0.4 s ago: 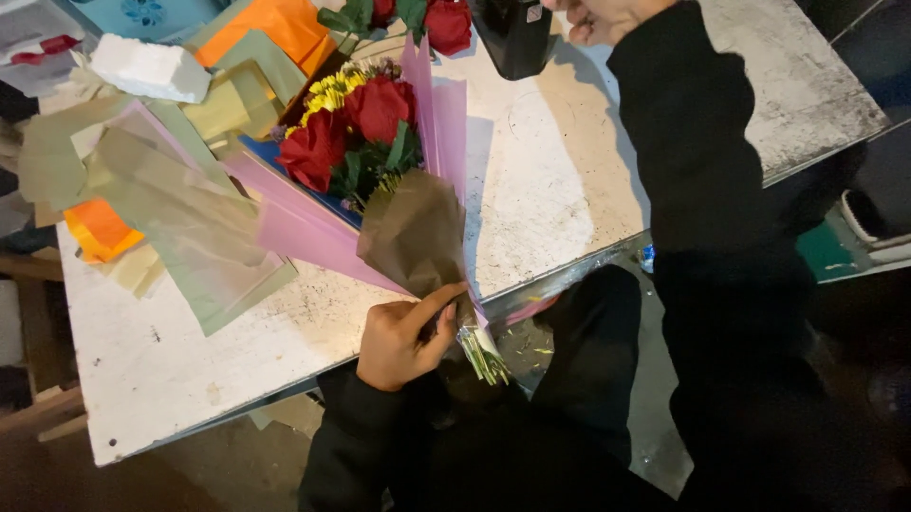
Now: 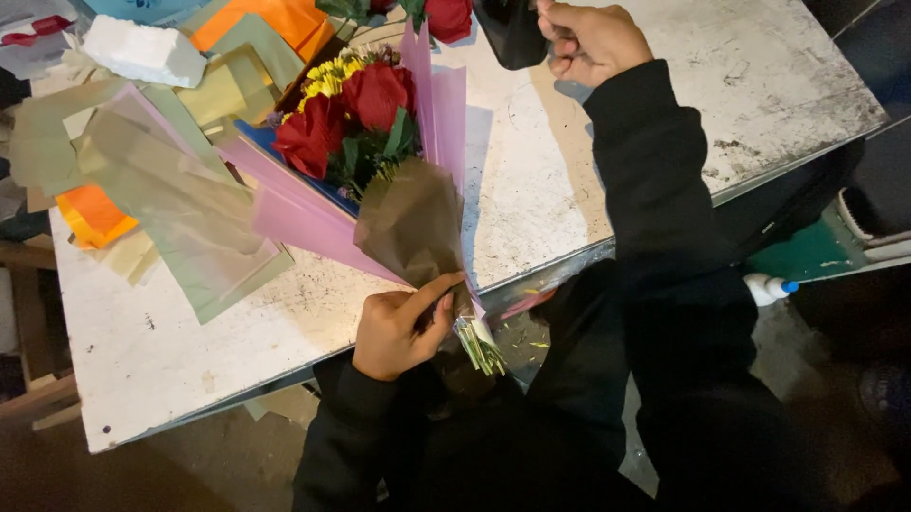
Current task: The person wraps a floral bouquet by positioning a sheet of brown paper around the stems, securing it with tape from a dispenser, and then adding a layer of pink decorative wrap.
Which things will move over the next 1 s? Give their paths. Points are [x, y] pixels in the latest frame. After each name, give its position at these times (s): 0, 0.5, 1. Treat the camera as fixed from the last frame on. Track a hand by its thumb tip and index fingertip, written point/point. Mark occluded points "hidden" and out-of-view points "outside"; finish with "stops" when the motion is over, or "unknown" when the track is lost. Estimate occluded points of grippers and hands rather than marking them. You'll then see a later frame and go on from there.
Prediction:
strip of clear tape: [539, 17] [513, 139] [484, 277]
right hand: [542, 9]/[537, 17] [563, 30]/[544, 31] [492, 258]/[478, 264]

